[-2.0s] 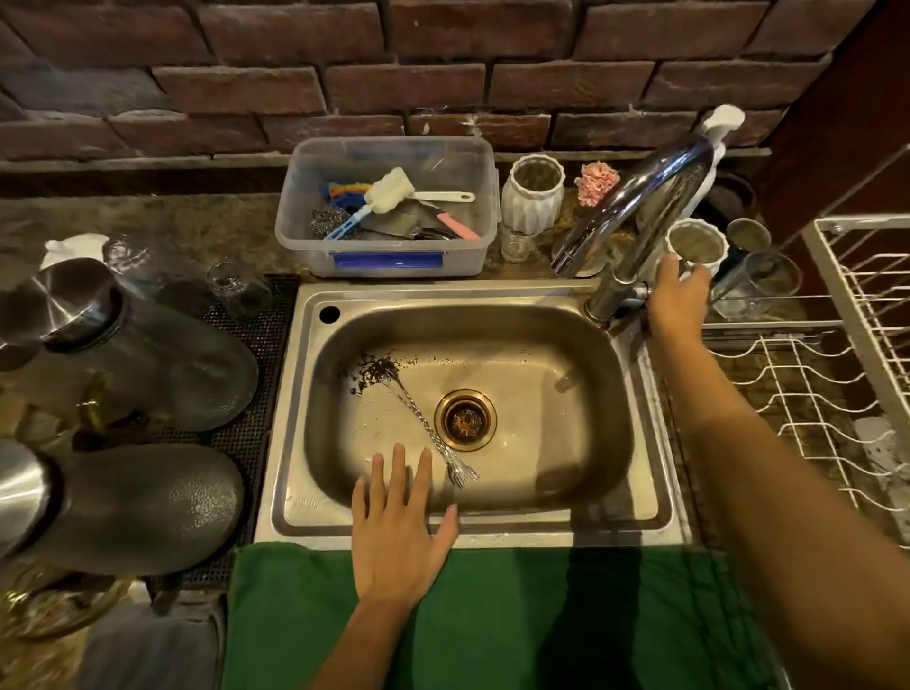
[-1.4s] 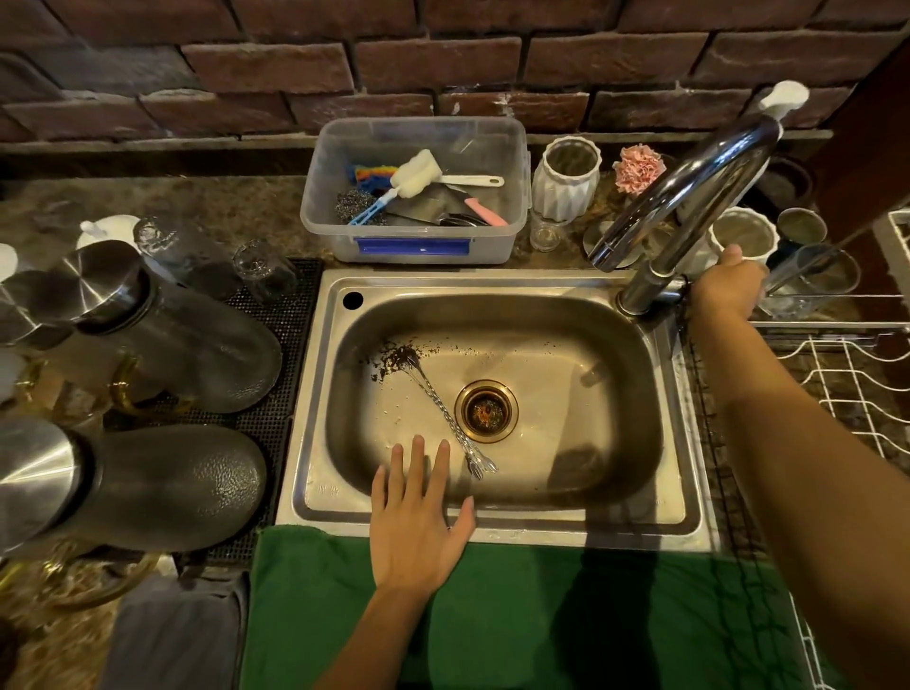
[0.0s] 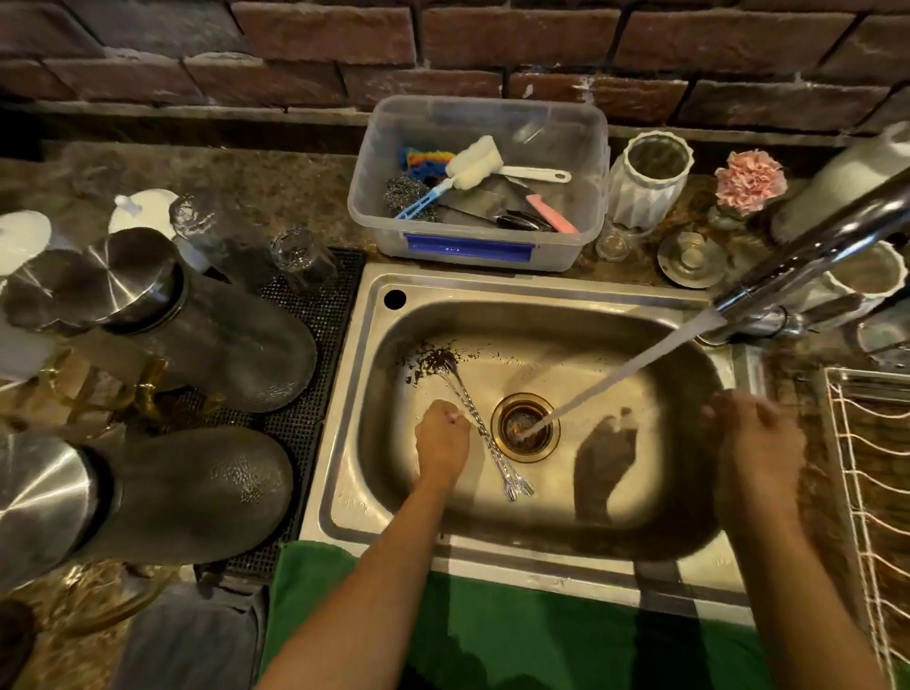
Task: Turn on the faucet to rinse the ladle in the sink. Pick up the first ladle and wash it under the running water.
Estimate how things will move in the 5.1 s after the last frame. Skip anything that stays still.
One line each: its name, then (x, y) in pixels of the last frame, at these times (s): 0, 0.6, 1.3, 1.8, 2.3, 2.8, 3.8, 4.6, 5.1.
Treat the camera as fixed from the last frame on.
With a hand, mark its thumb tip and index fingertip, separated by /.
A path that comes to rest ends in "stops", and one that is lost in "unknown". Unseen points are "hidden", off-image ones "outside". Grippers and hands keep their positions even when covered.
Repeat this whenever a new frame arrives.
twisted metal bar spoon: (479, 428) (474, 433) (499, 445) (618, 476) (699, 490) (702, 485) (706, 485) (718, 482) (713, 479)
left hand: (460, 421)/(459, 416) (482, 424)/(479, 438) (491, 436)/(491, 429) (614, 475)/(625, 470) (583, 402)/(590, 405) (588, 397)/(593, 393) (591, 386)/(601, 394) (608, 396)/(611, 389) (596, 392)/(605, 393)
right hand: (726, 399)/(710, 392) (676, 466)/(660, 453) (596, 519)/(581, 501) (648, 488)/(629, 482) (732, 505)/(703, 495) (730, 501)/(710, 487) (737, 504)/(720, 490) (745, 502)/(724, 486) (737, 493)/(715, 479)

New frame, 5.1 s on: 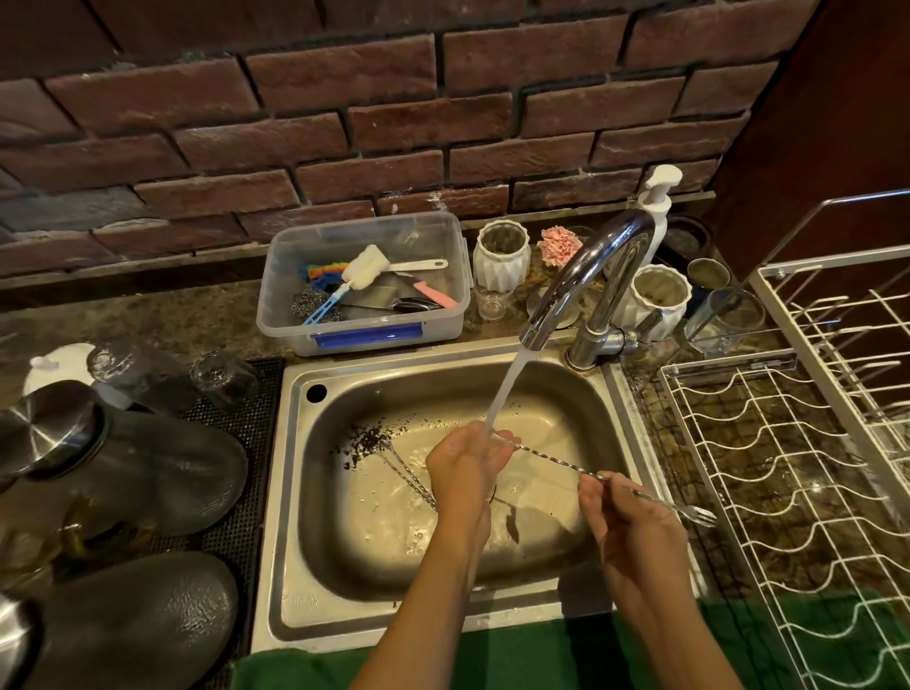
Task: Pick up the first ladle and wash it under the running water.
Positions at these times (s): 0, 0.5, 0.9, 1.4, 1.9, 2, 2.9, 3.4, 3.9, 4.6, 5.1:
twisted metal bar spoon: (590, 474) (567, 447) (544, 441) (551, 426) (514, 422) (526, 429) (447, 442) (410, 456) (395, 472) (397, 463) (400, 464)
left hand: (489, 428)/(497, 428) (488, 424)/(494, 424) (509, 431)/(513, 430) (478, 414)/(482, 414) (420, 428)/(430, 425) (432, 437)/(449, 432) (358, 468)/(361, 464) (318, 484)/(341, 478) (302, 504)/(321, 493) (327, 479)/(337, 470) (329, 481)/(344, 467)
right hand: (609, 480)/(593, 474) (581, 450)/(566, 455) (564, 443)/(555, 439) (567, 428)/(559, 422) (531, 420)/(526, 418) (486, 432)/(477, 430) (477, 427)/(468, 427) (478, 428)/(479, 429) (490, 420)/(479, 425) (469, 423)/(469, 417) (487, 423)/(471, 428)

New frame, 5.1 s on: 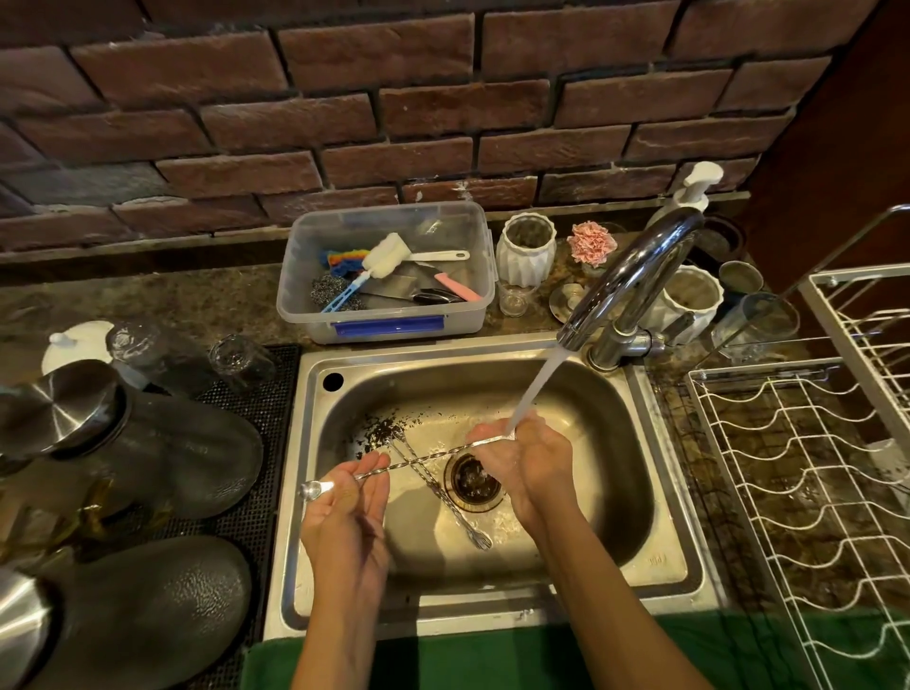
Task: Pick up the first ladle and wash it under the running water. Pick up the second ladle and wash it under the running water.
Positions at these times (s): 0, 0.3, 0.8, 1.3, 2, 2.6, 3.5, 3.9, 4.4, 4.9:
twisted metal bar spoon: (419, 460) (423, 456) (486, 428) (545, 429) (581, 453) (511, 462) (520, 475) stops
twisted metal bar spoon: (438, 491) (438, 491) (438, 491) (438, 491) (438, 491) (438, 491) (433, 473) (425, 476) (520, 475) (629, 485)
left hand: (348, 473)/(363, 460) (353, 471)/(369, 459) (452, 431)/(463, 423) (492, 422)/(502, 418) (532, 429)/(544, 427) (515, 426)/(523, 437) (424, 473)/(417, 476) (409, 476)/(410, 472) (506, 460)/(497, 464) (498, 426)/(500, 423)
right hand: (510, 422)/(493, 426) (522, 415)/(506, 414) (569, 410)/(557, 409) (634, 425)/(621, 429) (663, 486)/(655, 484) (512, 477)/(505, 488) (520, 479)/(521, 481) (531, 466)/(522, 473) (540, 473)/(529, 463) (620, 478)/(607, 468)

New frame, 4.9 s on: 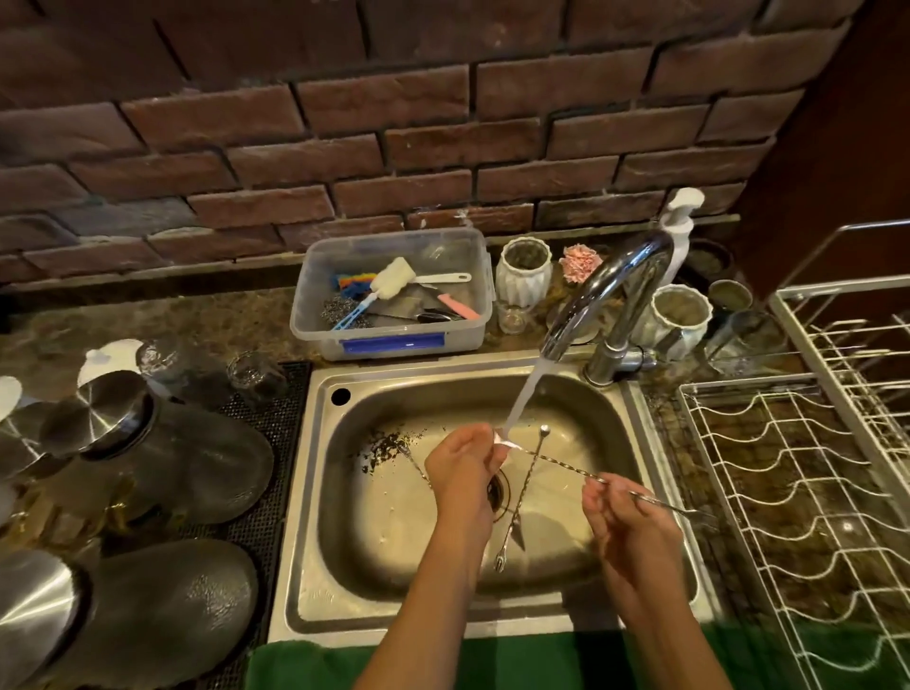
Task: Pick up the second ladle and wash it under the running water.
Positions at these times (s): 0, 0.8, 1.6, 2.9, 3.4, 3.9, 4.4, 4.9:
twisted metal bar spoon: (594, 478) (606, 485) (617, 473) (528, 439) (501, 432) (553, 440) (452, 442) (426, 456)
left hand: (491, 436)/(494, 433) (519, 436)/(516, 427) (519, 435)/(519, 424) (502, 437)/(503, 433) (484, 433)/(493, 429) (473, 443)/(484, 438) (383, 452)/(396, 445) (353, 472)/(370, 466)
right hand: (608, 486)/(596, 476) (607, 493)/(599, 483) (621, 484)/(610, 474) (557, 450)/(556, 440) (561, 446)/(559, 442) (506, 442)/(495, 437) (518, 431)/(512, 432) (523, 425)/(495, 431)

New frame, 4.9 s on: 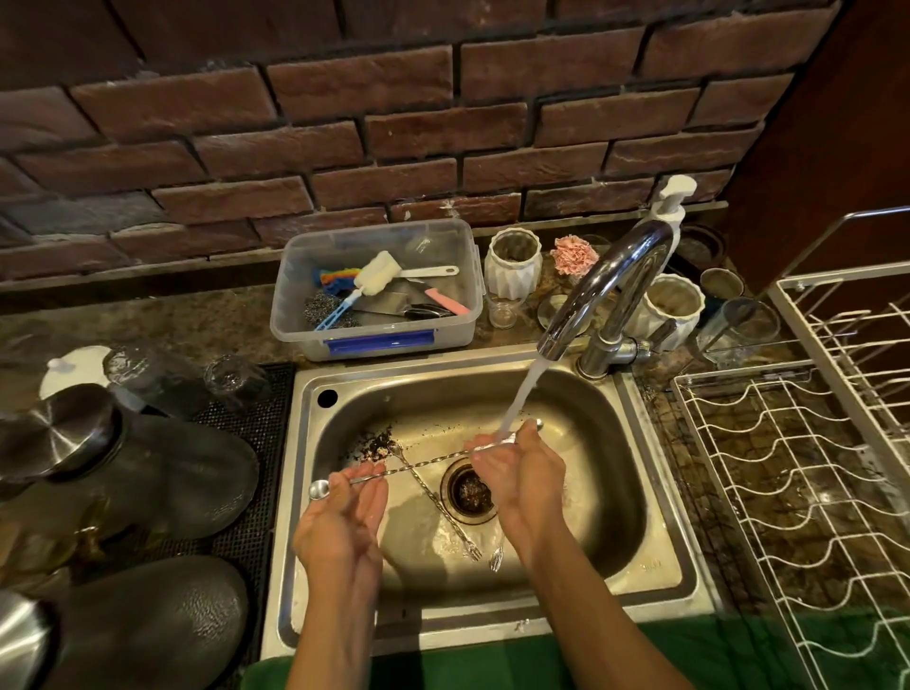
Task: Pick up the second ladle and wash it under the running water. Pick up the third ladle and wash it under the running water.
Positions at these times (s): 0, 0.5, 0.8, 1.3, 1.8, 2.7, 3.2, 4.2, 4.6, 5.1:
twisted metal bar spoon: (424, 462) (429, 465) (439, 458) (495, 444) (499, 475) (523, 461) stops
twisted metal bar spoon: (434, 499) (434, 499) (434, 499) (434, 499) (434, 499) (427, 420) (457, 356) hidden hidden hidden
left hand: (346, 478)/(363, 471) (354, 481)/(368, 473) (366, 465)/(382, 457) (498, 450)/(510, 455) (501, 482)/(505, 476) (428, 482)/(426, 483) (502, 454)/(503, 454) (492, 433)/(492, 430) (515, 431)/(513, 423) (515, 440)/(519, 430)
right hand: (521, 423)/(492, 430) (516, 429)/(501, 436) (544, 426)/(515, 436) (560, 483)/(560, 468) (501, 477)/(493, 485) (538, 470)/(536, 477) (535, 470)/(524, 466) (585, 482)/(573, 478) (598, 487)/(589, 481) (616, 480)/(601, 476)

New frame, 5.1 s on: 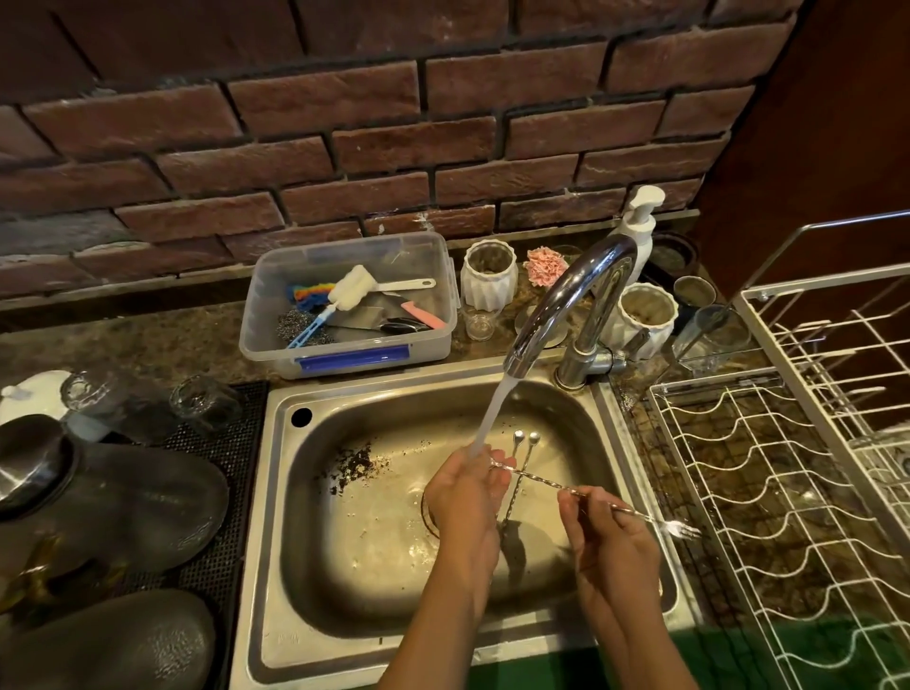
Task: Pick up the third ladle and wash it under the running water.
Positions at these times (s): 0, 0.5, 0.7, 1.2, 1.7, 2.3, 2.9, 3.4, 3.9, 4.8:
twisted metal bar spoon: (576, 492) (480, 448) (459, 455) (423, 466) (417, 474) (413, 478) (467, 452) (475, 456) (507, 457) (418, 465)
left hand: (488, 456)/(492, 446) (397, 463)/(409, 454) (380, 480)/(380, 475) (348, 497)/(349, 492) (324, 511)/(333, 506) (316, 514)/(330, 503) (402, 455)/(415, 449) (474, 455)/(479, 449) (479, 454)/(482, 448) (419, 466)/(426, 459)
right hand: (590, 494)/(575, 491) (474, 444)/(464, 442) (459, 452)/(451, 451) (469, 450)/(463, 445) (493, 441)/(494, 441) (499, 433)/(486, 444) (527, 448)/(519, 444) (538, 454)/(533, 445) (573, 459)/(562, 454) (484, 444)/(480, 442)

